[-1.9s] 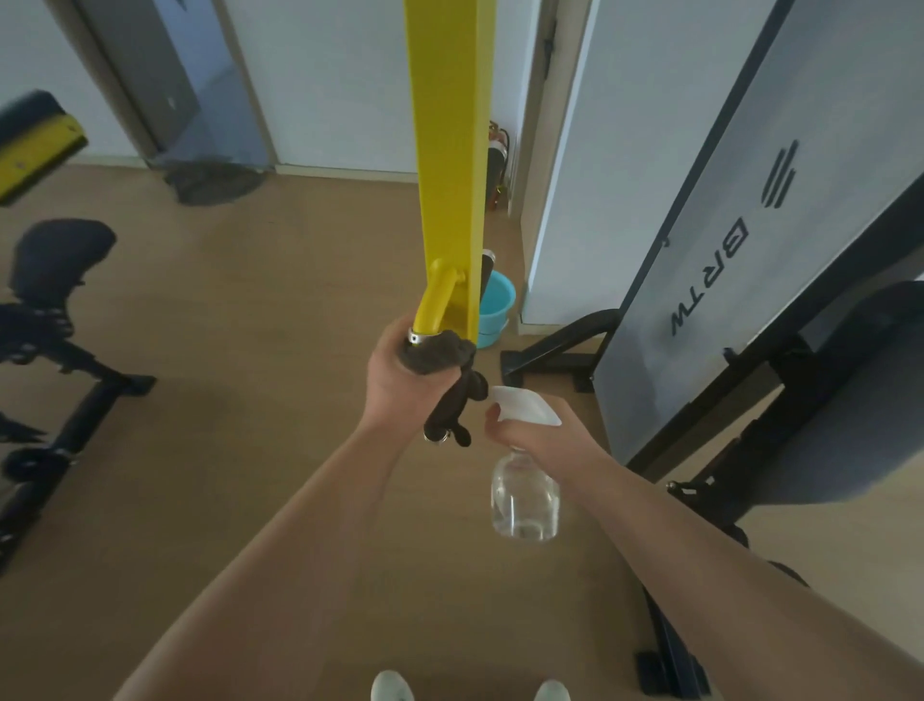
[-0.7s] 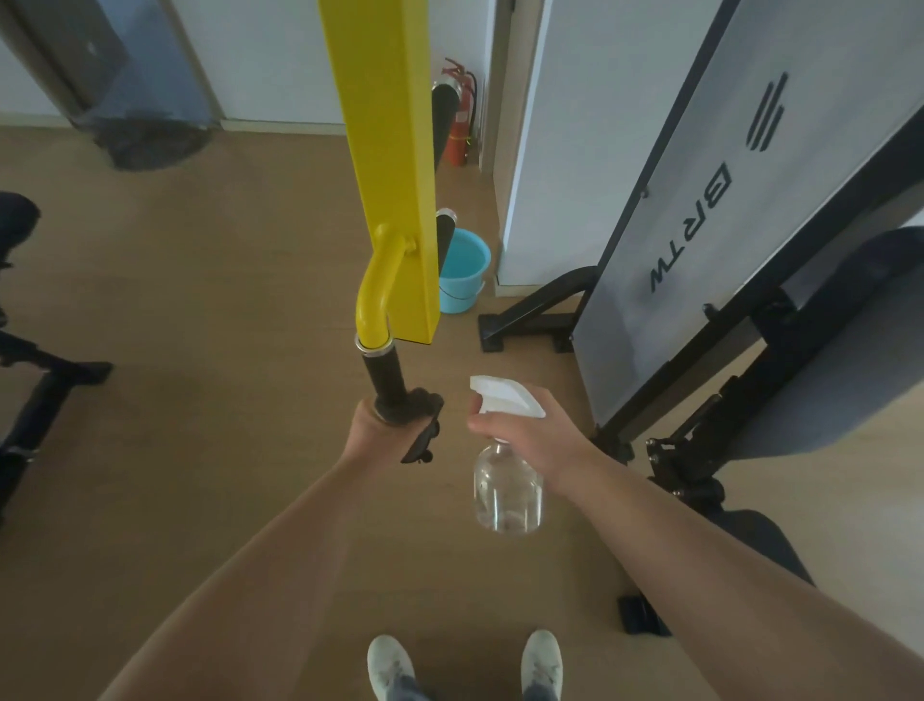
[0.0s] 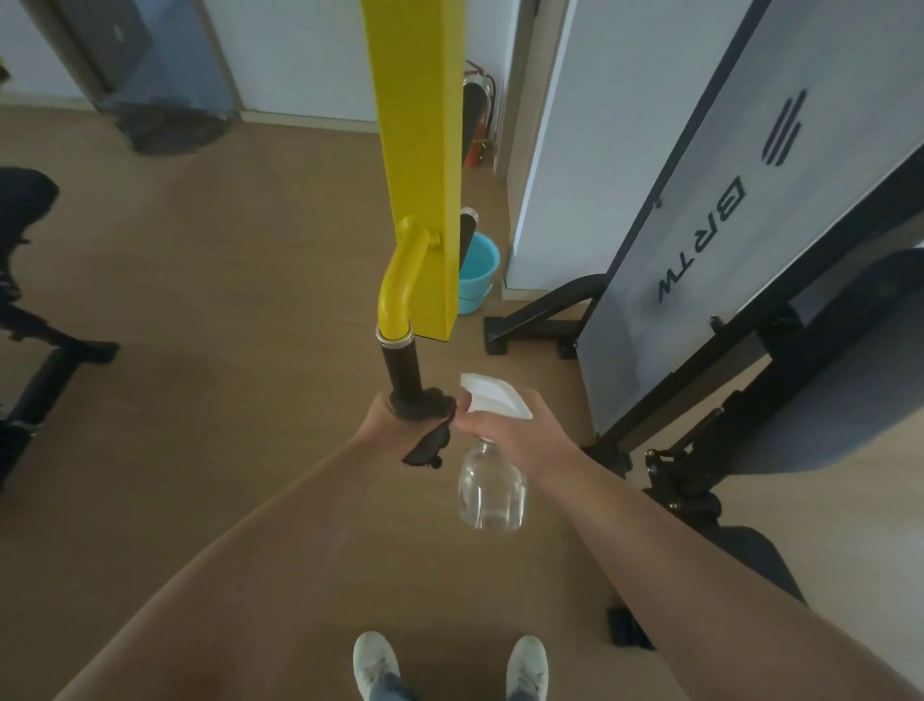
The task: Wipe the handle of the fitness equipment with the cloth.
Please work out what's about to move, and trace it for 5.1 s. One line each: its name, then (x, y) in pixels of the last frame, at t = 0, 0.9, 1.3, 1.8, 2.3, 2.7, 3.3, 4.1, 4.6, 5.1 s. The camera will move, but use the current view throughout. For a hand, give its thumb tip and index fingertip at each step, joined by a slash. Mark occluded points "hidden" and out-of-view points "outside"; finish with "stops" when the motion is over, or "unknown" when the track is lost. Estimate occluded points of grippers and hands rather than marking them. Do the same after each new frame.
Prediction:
dark cleaning cloth: (427, 419) (420, 434) (402, 461) (392, 455) (157, 441) outside (42, 197) (303, 73) (369, 84) (429, 176)
clear spray bottle with white nozzle: (492, 463) (507, 463) (514, 462) (478, 500) (217, 486) (23, 403) (73, 183) (325, 87) (359, 114) (341, 225)
left hand: (451, 402)/(444, 411) (441, 414)/(429, 435) (419, 442)/(411, 445) (378, 432)/(382, 439) (153, 430)/(165, 423) outside (59, 172)/(59, 166) (302, 51)/(314, 53) (365, 71)/(388, 75) (413, 145)/(463, 173)
right hand: (455, 418)/(459, 415) (475, 419)/(480, 419) (477, 413)/(479, 414) (426, 455)/(425, 454) (158, 446)/(165, 430) outside (44, 148)/(34, 135) (322, 48)/(331, 55) (384, 83)/(388, 81) (376, 197)/(381, 197)

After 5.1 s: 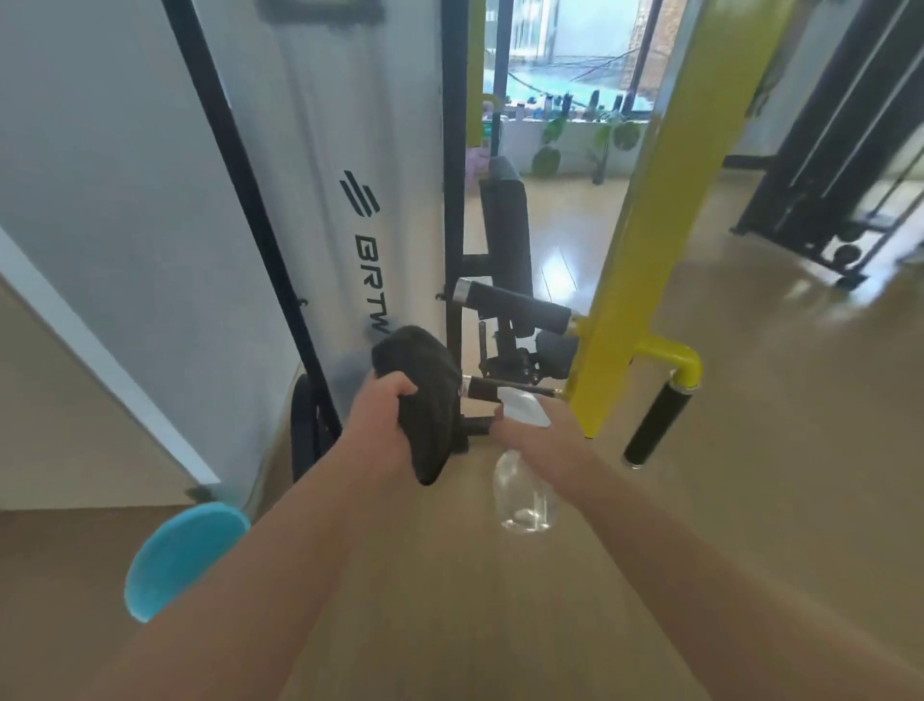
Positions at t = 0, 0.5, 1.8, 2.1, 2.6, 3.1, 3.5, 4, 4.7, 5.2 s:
dark cleaning cloth: (426, 395) (437, 336) (512, 414) (559, 380) (514, 390) (545, 390) (530, 390) (543, 393) (515, 392) (520, 390)
clear spray bottle with white nozzle: (523, 470) (537, 468) (584, 448) (586, 455) (564, 445) (565, 442) (559, 440) stops
left hand: (416, 387)/(406, 372) (423, 334)/(419, 307) (574, 421)/(551, 419) (559, 401)/(572, 391) (509, 405)/(500, 379) (526, 389)/(525, 383) (515, 394)/(513, 377) (517, 383)/(522, 382) (495, 386)/(496, 378) (499, 391)/(497, 377)
right hand: (493, 426)/(496, 419) (527, 411)/(527, 409) (555, 401)/(573, 366) (561, 402)/(575, 386) (540, 388)/(555, 383) (540, 386)/(553, 381) (541, 386)/(555, 385) (538, 392)/(555, 387) stops

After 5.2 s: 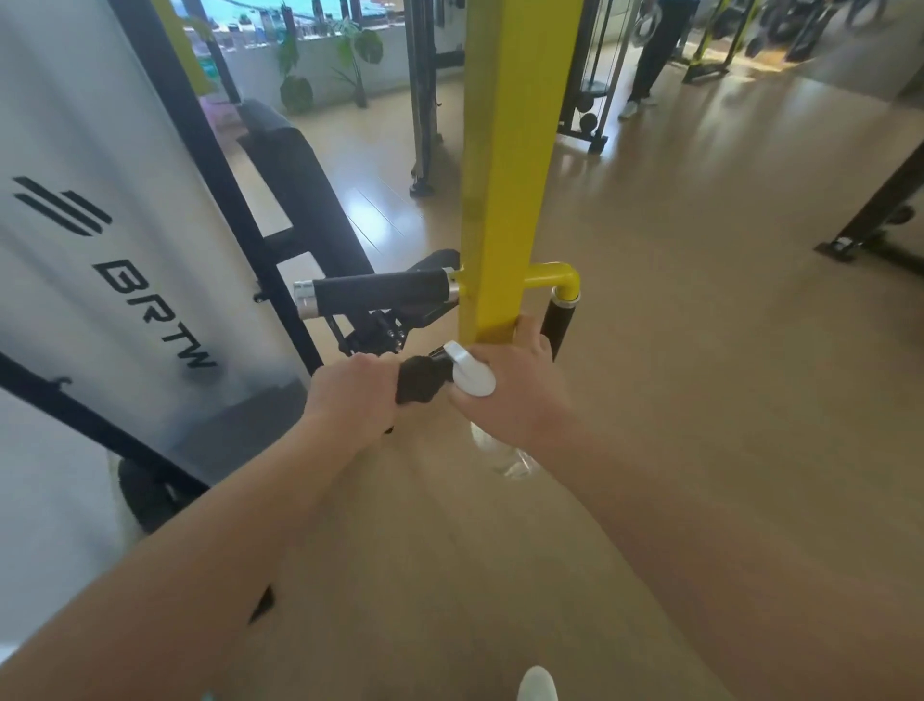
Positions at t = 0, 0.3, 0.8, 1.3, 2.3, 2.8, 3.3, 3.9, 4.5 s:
dark cleaning cloth: (417, 379) (382, 424) (442, 388) (475, 382) (349, 404) (235, 311) (312, 250) (390, 310) (414, 310)
clear spray bottle with white nozzle: (491, 425) (497, 441) (517, 481) (520, 482) (482, 482) (436, 442) (472, 432) (498, 375) (505, 371)
left hand: (396, 391)/(386, 377) (428, 433)/(418, 418) (425, 407)/(423, 378) (468, 384)/(460, 379) (377, 390)/(358, 388) (254, 260)/(177, 225) (361, 239)/(301, 207) (364, 277)/(387, 276) (400, 308)/(398, 265)
right hand: (447, 383)/(454, 369) (453, 400)/(465, 383) (469, 439)/(474, 414) (474, 432)/(476, 414) (434, 426)/(453, 412) (399, 383)/(407, 378) (426, 364)/(439, 343) (447, 311)/(469, 282) (452, 307)/(463, 284)

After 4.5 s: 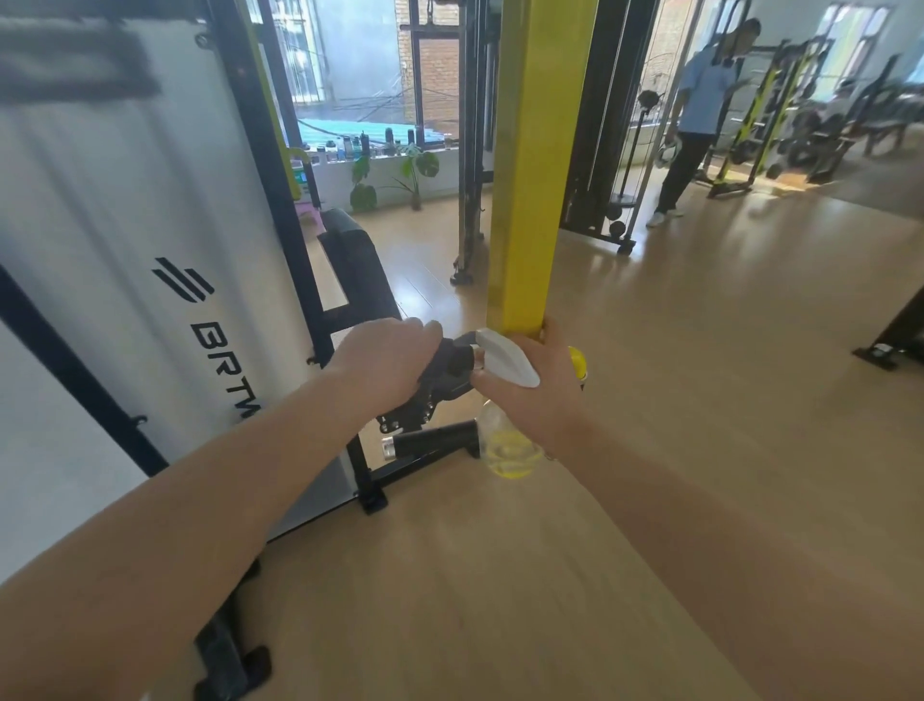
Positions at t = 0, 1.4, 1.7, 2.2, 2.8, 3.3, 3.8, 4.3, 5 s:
dark cleaning cloth: (440, 370) (471, 353) (415, 346) (482, 342) (408, 348) (439, 357) (430, 356) (399, 351) (418, 361)
clear spray bottle with white nozzle: (507, 421) (533, 405) (538, 414) (542, 417) (506, 414) (504, 421) (498, 420) (514, 426) (522, 422)
left hand: (430, 367)/(432, 334) (466, 342)/(453, 330) (409, 365)/(386, 352) (491, 361)/(468, 348) (401, 356)/(383, 351) (418, 358)/(418, 335) (426, 353)/(414, 342) (407, 357)/(394, 332) (440, 336)/(406, 348)
right hand: (468, 367)/(478, 350) (496, 361)/(488, 340) (499, 374)/(494, 342) (498, 378)/(488, 361) (476, 361)/(483, 352) (476, 372)/(485, 377) (465, 374)/(514, 330) (487, 381)/(508, 340) (486, 386)/(490, 356)

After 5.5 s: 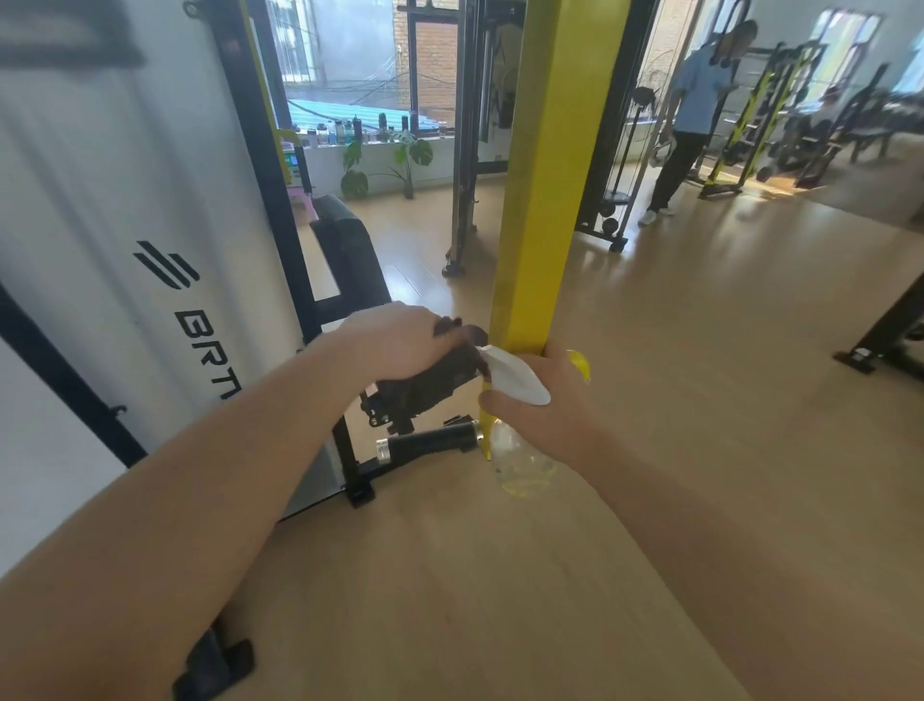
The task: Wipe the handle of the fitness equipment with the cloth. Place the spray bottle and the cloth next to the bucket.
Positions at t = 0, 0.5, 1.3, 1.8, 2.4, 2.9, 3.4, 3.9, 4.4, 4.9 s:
dark cleaning cloth: (433, 369) (398, 375) (453, 381) (500, 393) (428, 386) (362, 403) (245, 461) outside outside outside
clear spray bottle with white nozzle: (520, 437) (501, 462) (518, 450) (551, 455) (509, 464) (416, 469) (304, 505) (3, 692) outside outside
left hand: (467, 321)/(449, 334) (418, 373)/(424, 348) (446, 397)/(469, 358) (544, 370)/(513, 367) (436, 368)/(440, 371) (357, 356)/(373, 394) (251, 449)/(252, 434) outside outside outside
right hand: (476, 390)/(488, 376) (458, 418)/(469, 395) (502, 398)/(519, 380) (531, 409)/(541, 388) (481, 422)/(497, 397) (387, 423)/(405, 396) (267, 456)/(278, 438) outside outside outside

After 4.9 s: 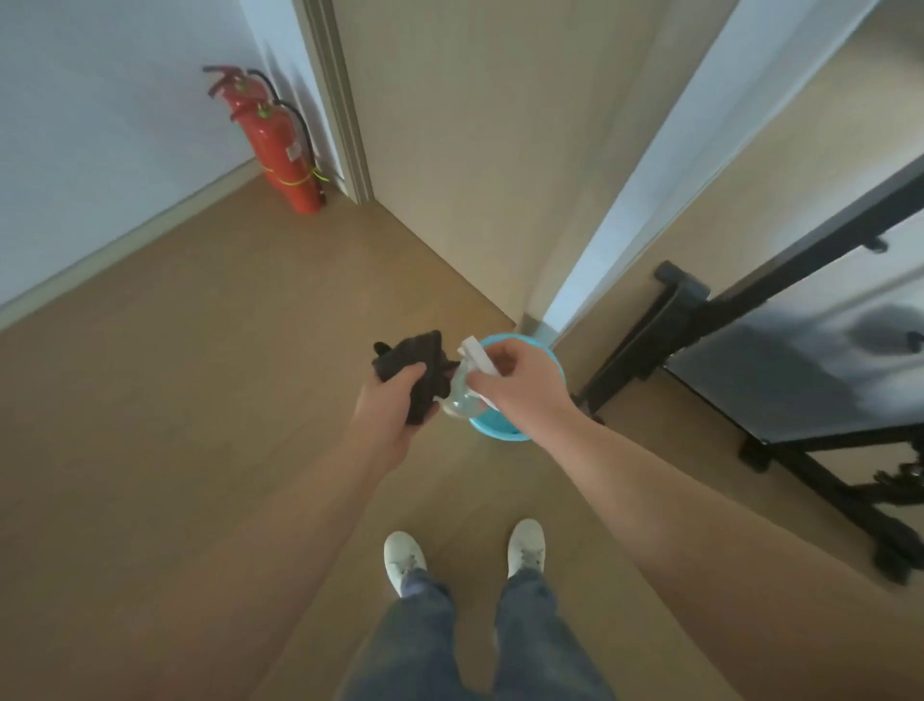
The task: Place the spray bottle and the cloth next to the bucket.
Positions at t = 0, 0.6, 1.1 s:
dark cleaning cloth: (416, 367) (406, 417) (410, 461)
clear spray bottle with white nozzle: (466, 384) (431, 426) (436, 461)
left hand: (421, 370)/(416, 355) (413, 425)/(407, 413) (414, 462)/(402, 459)
right hand: (466, 374)/(473, 359) (425, 422)/(425, 412) (435, 453)/(436, 450)

